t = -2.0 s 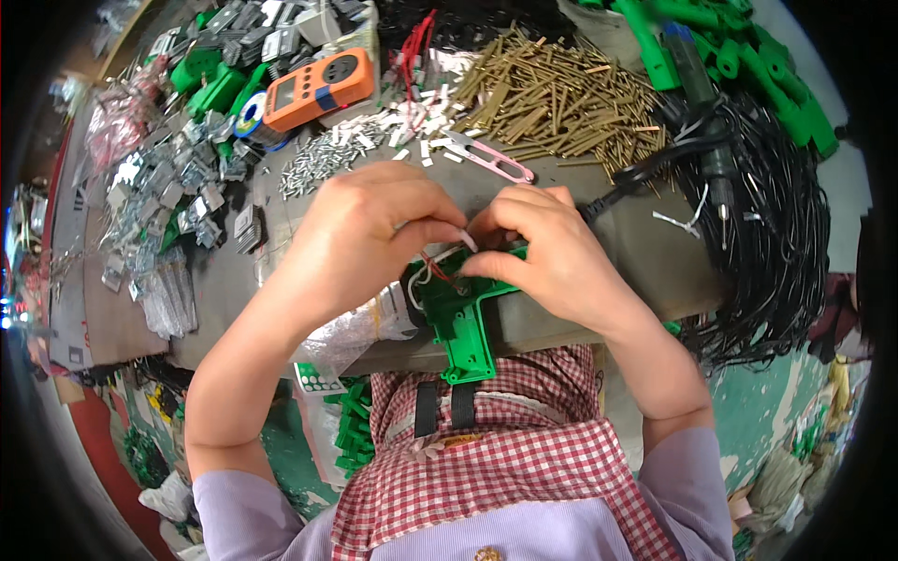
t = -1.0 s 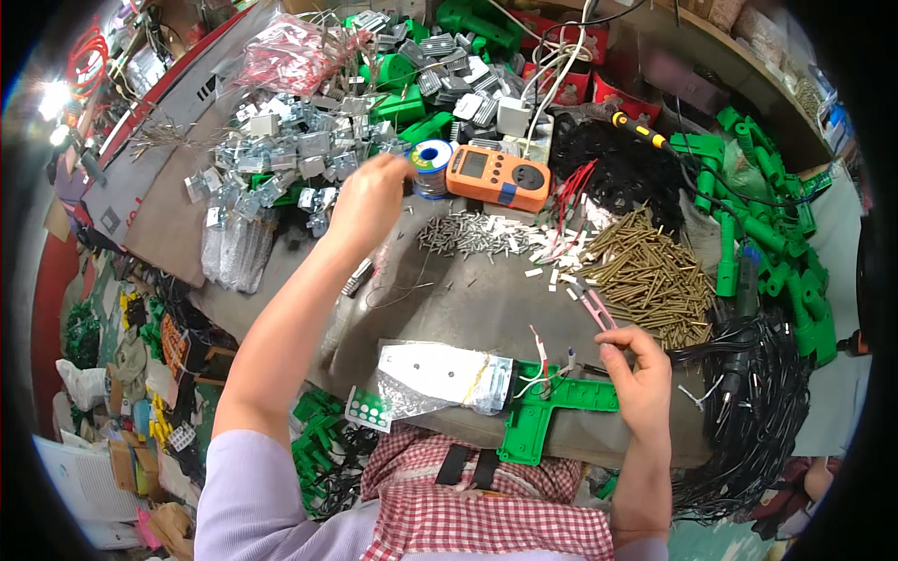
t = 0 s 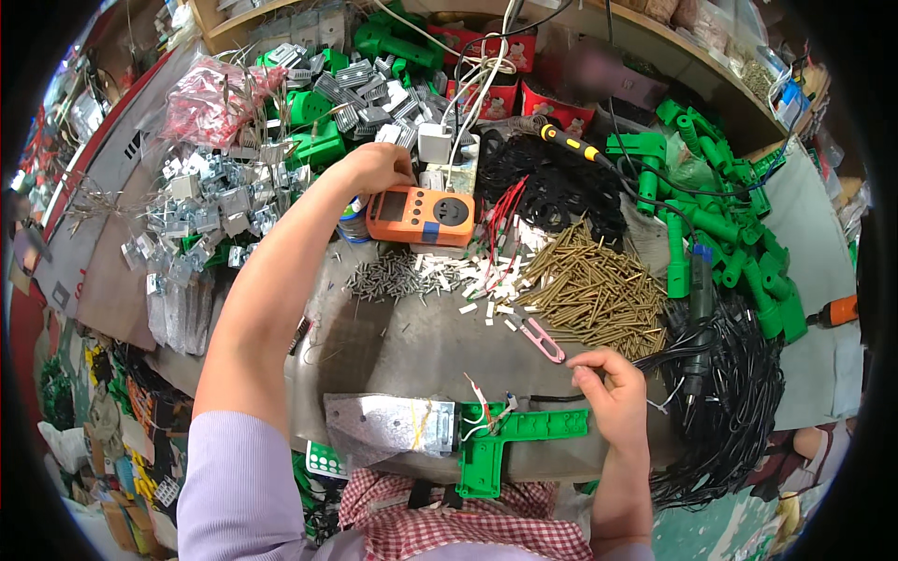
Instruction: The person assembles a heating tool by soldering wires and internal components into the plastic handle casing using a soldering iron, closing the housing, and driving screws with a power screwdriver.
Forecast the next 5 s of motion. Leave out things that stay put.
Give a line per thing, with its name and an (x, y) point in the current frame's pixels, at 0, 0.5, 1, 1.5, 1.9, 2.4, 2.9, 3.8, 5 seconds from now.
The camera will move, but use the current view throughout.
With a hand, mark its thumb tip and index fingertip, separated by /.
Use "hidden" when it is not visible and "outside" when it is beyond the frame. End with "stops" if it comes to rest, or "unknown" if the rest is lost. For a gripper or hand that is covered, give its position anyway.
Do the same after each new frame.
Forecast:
heating tool with green casing and silver plate: (471, 426) (471, 426) (471, 426) (471, 426) (471, 426) (471, 426) (465, 422) (460, 451) (455, 424)
gray finned heat sink block: (389, 137) (400, 310) (466, 493) (483, 481) (482, 484) (472, 483) (459, 474) stops
left hand: (403, 188)/(402, 182) (391, 278)/(407, 263) (463, 494)/(472, 472) (266, 254)/(266, 237) (247, 211)/(267, 212) (293, 225)/(289, 222) (229, 205)/(243, 205) (415, 481)/(449, 463) (420, 457)/(418, 409)
right hand: (574, 372)/(572, 364) (518, 383)/(519, 372) (455, 514)/(470, 439) (476, 505)/(490, 462) (471, 511)/(492, 470) (466, 509)/(483, 470) (464, 495)/(463, 464) (530, 498)/(512, 463) (587, 464)/(568, 443)

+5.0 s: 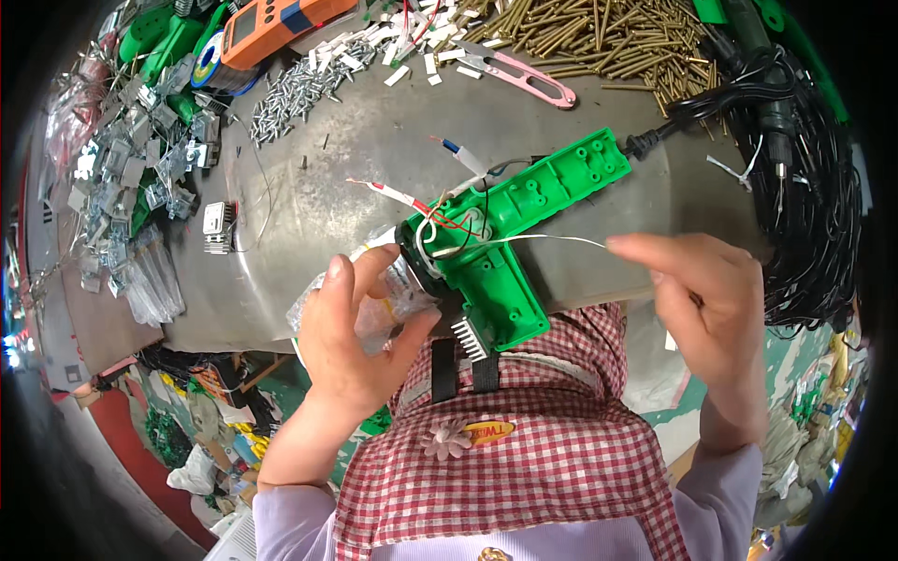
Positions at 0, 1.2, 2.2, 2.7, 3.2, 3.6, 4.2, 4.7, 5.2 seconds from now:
heating tool with green casing and silver plate: (432, 252) (414, 222) (413, 217) (389, 201) (388, 207) (380, 202) (382, 195) (372, 186) (364, 189)
white and metal thermostat switch: hidden (524, 357) (524, 361) (544, 318) (490, 296) (464, 307) (509, 253) (514, 257) (494, 228)
left hand: (417, 312)/(340, 253) (436, 274)/(384, 182) (461, 332)/(480, 267) (456, 304)/(460, 252) (460, 310)/(467, 206) (458, 296)/(452, 194) (472, 322)/(466, 188) (468, 293)/(459, 243) (465, 286)/(447, 226)
right hand: (662, 281)/(625, 248) (493, 274)/(459, 230) (535, 355)/(518, 366) (548, 356)/(548, 282) (502, 314)/(490, 267) (486, 322)/(470, 299) (512, 281)/(507, 232) (524, 277)/(515, 233) (499, 246)/(489, 197)

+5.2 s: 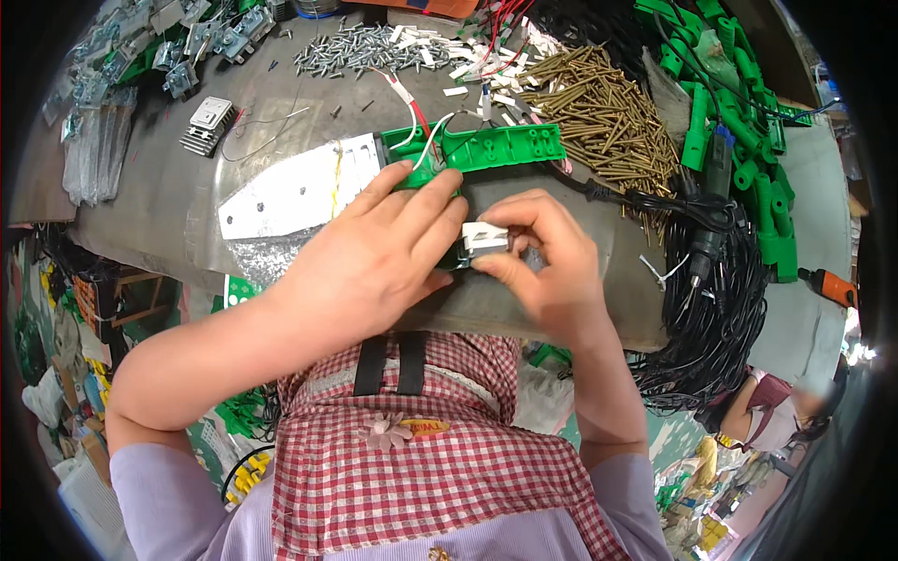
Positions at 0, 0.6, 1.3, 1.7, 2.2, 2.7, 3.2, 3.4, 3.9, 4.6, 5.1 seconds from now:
heating tool with green casing and silver plate: (397, 160) (404, 162) (415, 169) (411, 178) stops
white and metal thermostat switch: (484, 243) (475, 235) (447, 247) (450, 256) (442, 263) stops
black and yellow soldering iron: hidden hidden hidden hidden outside outside (628, 34) (599, 28) (586, 23) (589, 19) (616, 25)
thin strand of solder wire: (258, 129) (258, 129) (258, 129) (297, 160) (385, 231) (393, 96) (401, 116) (403, 119) (397, 116) (401, 120) (410, 102)
left hand: (430, 284)/(444, 225) (398, 280)/(418, 242) (402, 278)/(384, 164) (304, 171)/(290, 101) (359, 230)/(381, 211) (366, 92)/(377, 65) (386, 96)/(387, 72) (386, 100)/(389, 74) (381, 99)/(384, 75) (383, 103)/(385, 79) (398, 89)/(401, 66)
right hand: (478, 259)/(491, 217) (470, 256)/(486, 216) (447, 259)/(458, 222) (431, 286)/(462, 224) (431, 249)/(424, 182) outside (678, 6)/(656, 10) outside outside outside (655, 1)/(639, 5)

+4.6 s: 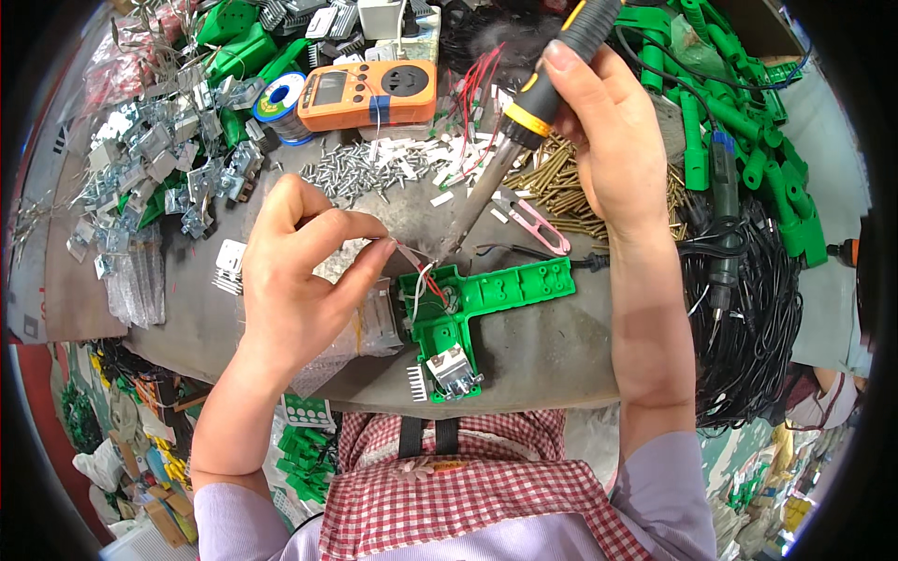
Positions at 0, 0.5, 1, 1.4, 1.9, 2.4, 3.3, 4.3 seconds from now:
black and yellow soldering iron: (525, 123) (564, 96) (548, 100) (546, 99) (476, 102) (483, 97) (523, 238) (509, 237)
thin strand of solder wire: (397, 241) (401, 222) (413, 216) (408, 218) (364, 229) (377, 220) (376, 264) (364, 260)
left hand: (371, 246)/(365, 230) (380, 230)/(375, 212) (391, 222)/(384, 205) (386, 225)/(381, 209) (346, 236)/(335, 224) (354, 228)/(346, 216) (394, 360)/(394, 346) (373, 315)/(363, 254)
right hand: (556, 50)/(542, 52) (602, 37)/(588, 48) (576, 46)/(561, 69) (570, 48)/(560, 67) (513, 39)/(505, 69) (520, 37)/(512, 65) (569, 156)/(555, 172) (553, 165)/(543, 186)

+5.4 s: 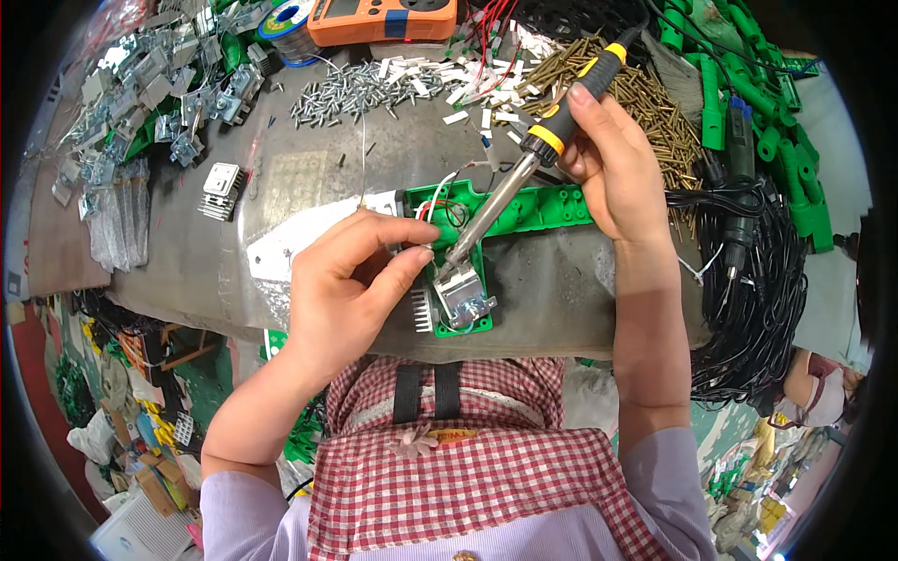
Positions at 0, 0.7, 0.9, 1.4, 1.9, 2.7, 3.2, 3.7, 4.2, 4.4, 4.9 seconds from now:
black and yellow soldering iron: (544, 142) (547, 145) (547, 146) (565, 145) stops
thin strand of solder wire: (365, 175) (363, 169) (363, 168) (363, 172) (361, 169) (359, 170) (358, 168) (357, 170) (358, 172) (354, 176) (409, 169)
left hand: (423, 256)/(428, 235) (423, 267)/(429, 247) (422, 267)/(427, 247) (427, 266)/(433, 245) (424, 264)/(433, 244) (420, 266)/(428, 248) (420, 266)/(428, 248) (419, 267)/(412, 226) (364, 280)/(372, 260) (318, 292)/(319, 271) (390, 279)/(398, 265)
right hand: (581, 88)/(559, 113) (581, 90)/(560, 111) (580, 90)/(559, 115) (598, 92)/(581, 116) (600, 93)/(581, 118) (600, 92)/(582, 116) (602, 93)/(582, 119) (604, 94)/(582, 116) (604, 92)/(582, 115) (603, 90)/(580, 113) (609, 99)/(585, 121)

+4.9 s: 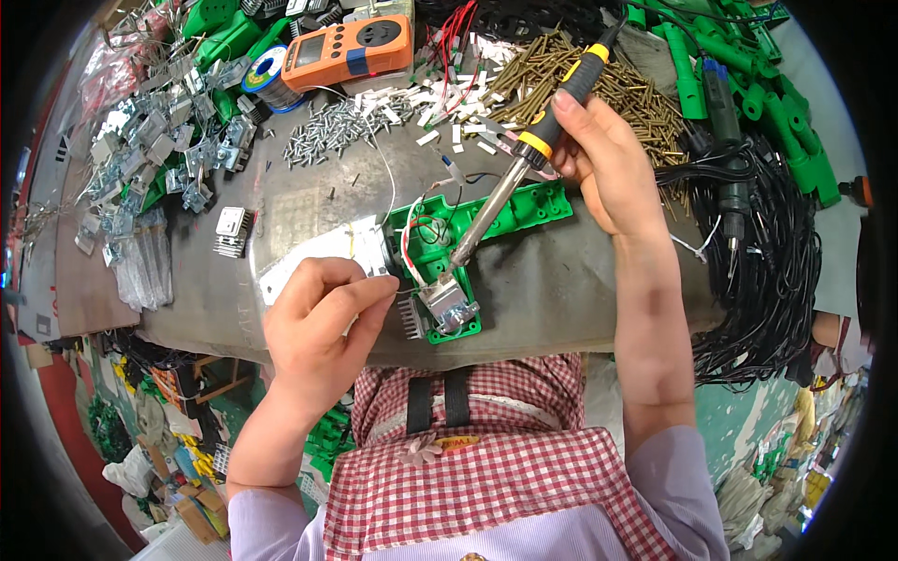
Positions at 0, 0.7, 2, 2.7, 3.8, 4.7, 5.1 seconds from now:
black and yellow soldering iron: (533, 149) (535, 148) (527, 158) (532, 151) (546, 148) outside hidden
thin strand of solder wire: (391, 194) (397, 190) hidden (355, 192) stops
left hand: (382, 296)/(385, 282) (391, 286)/(394, 275) (439, 188)/(465, 184) (414, 270)/(417, 253) (421, 272)/(425, 260) (429, 280)/(430, 266) (425, 274)/(429, 262)
right hand: (561, 93)/(546, 119) (562, 93)/(545, 114) (552, 110)/(540, 126) (561, 94)/(544, 119) (580, 95)/(561, 111) outside (450, 208)/(445, 190)

